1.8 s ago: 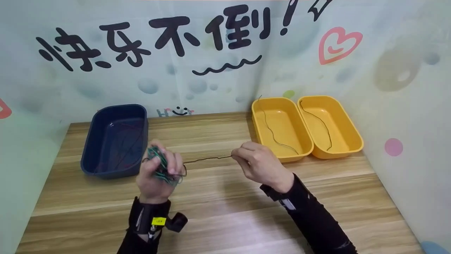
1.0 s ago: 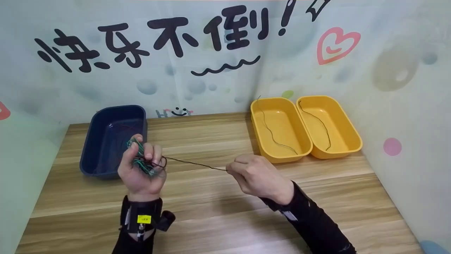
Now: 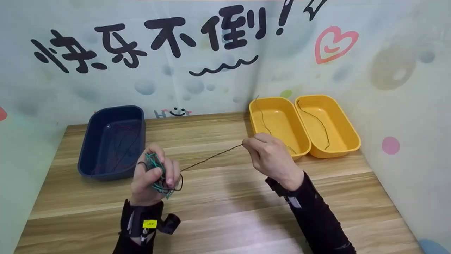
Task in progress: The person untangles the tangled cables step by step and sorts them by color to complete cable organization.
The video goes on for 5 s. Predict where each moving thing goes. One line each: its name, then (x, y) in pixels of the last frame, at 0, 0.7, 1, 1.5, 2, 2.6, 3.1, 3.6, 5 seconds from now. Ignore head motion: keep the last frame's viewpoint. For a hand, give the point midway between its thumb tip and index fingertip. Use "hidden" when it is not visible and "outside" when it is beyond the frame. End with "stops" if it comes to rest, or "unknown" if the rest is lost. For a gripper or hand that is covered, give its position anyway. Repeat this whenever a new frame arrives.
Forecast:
tangled bundle of green and black cables: (158, 175) (150, 177) (140, 168) (147, 149) (141, 147) (136, 149) (146, 142) (141, 144) (132, 147)
black cable: (208, 159) (202, 158) (196, 156) (196, 153) (189, 160) (182, 170) (196, 152) (189, 166) (187, 167)
left hand: (161, 159) (150, 165) (135, 151) (149, 131) (135, 127) (130, 128) (149, 127) (141, 125) (126, 127)
right hand: (242, 141) (238, 142) (237, 147) (237, 155) (227, 171) (222, 186) (230, 165) (223, 178) (231, 180)

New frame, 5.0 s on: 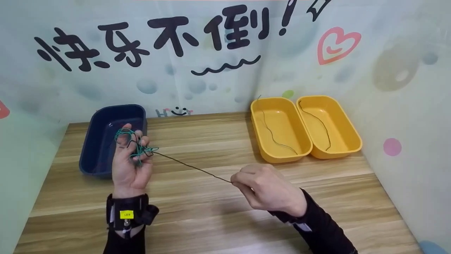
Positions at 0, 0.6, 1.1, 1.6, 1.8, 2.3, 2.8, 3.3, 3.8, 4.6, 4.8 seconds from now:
tangled bundle of green and black cables: (135, 146) (132, 149) (118, 149) (106, 151) (109, 149) (126, 147) (134, 148) (138, 148) (144, 149) stops
black cable: (189, 166) (187, 172) (216, 199) (225, 160) (206, 136) (262, 98) (308, 101) (325, 110) (319, 118) (315, 119) (311, 120)
left hand: (129, 126) (123, 127) (104, 130) (92, 130) (99, 129) (119, 128) (128, 129) (135, 129) (141, 129) stops
right hand: (232, 180) (232, 190) (242, 196) (251, 168) (258, 156) (297, 132) (330, 126) (338, 131) (329, 138) (321, 143) (321, 143)

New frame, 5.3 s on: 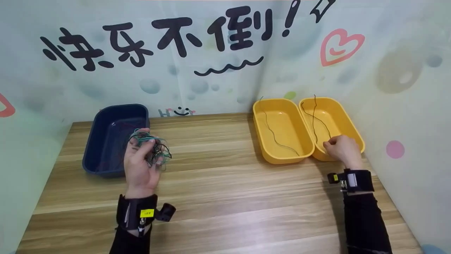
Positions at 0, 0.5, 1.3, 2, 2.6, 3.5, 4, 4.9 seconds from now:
tangled bundle of green and black cables: (151, 148) (157, 149) (177, 153) (199, 165) (210, 172) (206, 170) (194, 161) (156, 148)
green cable: hidden hidden hidden hidden hidden (214, 177) (206, 177) (188, 172)
left hand: (150, 129) (157, 129) (180, 135) (206, 151) (218, 163) (210, 158) (201, 146) (151, 130)
right hand: (324, 142) (319, 132) (281, 128) (238, 145) (218, 157) (221, 164) (220, 167) (215, 181)

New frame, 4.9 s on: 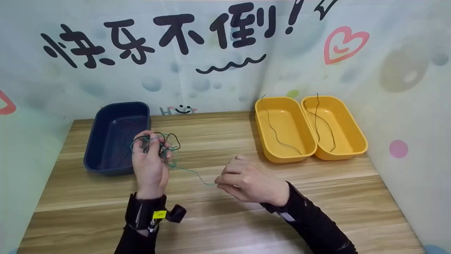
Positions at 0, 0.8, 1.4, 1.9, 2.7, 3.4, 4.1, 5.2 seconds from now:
tangled bundle of green and black cables: (157, 147) (140, 146) (133, 145) (138, 144) (135, 143) (132, 142) (130, 142) (142, 144)
green cable: (190, 171) (184, 169) (182, 171) (193, 163) (203, 155) (206, 151) (267, 144) (274, 114)
left hand: (152, 129) (131, 130) (123, 130) (132, 128) (129, 125) (127, 126) (125, 126) (138, 123)
right hand: (217, 179) (222, 185) (225, 186) (236, 169) (262, 148) (266, 150) (287, 137) (305, 117)

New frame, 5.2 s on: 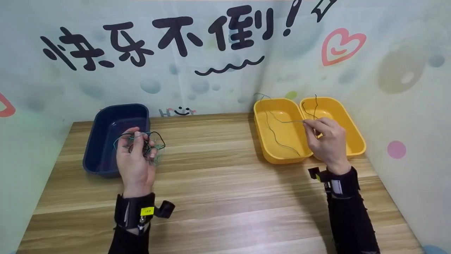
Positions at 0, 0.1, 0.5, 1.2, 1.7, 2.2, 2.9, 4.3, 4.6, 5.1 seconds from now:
tangled bundle of green and black cables: (141, 145) (142, 145) (142, 145) (146, 145) (154, 147) (161, 147) (165, 148) (206, 166) stops
green cable: (273, 115) (275, 116) (273, 125) (272, 127) (265, 129) stops
left hand: (137, 125) (137, 125) (138, 126) (142, 126) (151, 127) (161, 129) (167, 130) (214, 153) stops
right hand: (303, 118) (302, 118) (295, 129) (288, 144) (285, 149) (283, 150) (285, 142) (231, 160) (225, 165) (225, 168)

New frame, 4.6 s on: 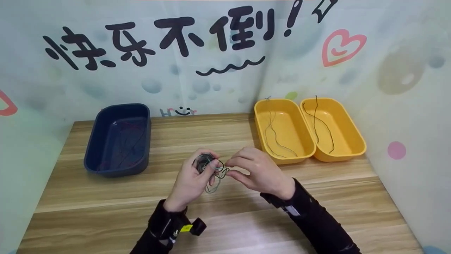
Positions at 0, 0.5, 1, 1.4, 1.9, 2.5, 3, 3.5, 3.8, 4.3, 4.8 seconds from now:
tangled bundle of green and black cables: (209, 167) (208, 167) (197, 162) (189, 158) (187, 157) (183, 154) (178, 154) (167, 151) (165, 151) (158, 150) (151, 147)
black cable: (221, 172) (222, 175) (216, 174) (214, 172) (212, 171) (208, 170) (207, 168) (201, 161) stops
left hand: (218, 155) (217, 154) (204, 145) (194, 141) (190, 138) (185, 136) (179, 135) (169, 134) (167, 133) (159, 131) (150, 129)
right hand: (225, 165) (226, 167) (229, 169) (231, 169) (231, 170) (228, 177) (231, 174) (234, 170) (234, 172) (239, 171) (251, 164)

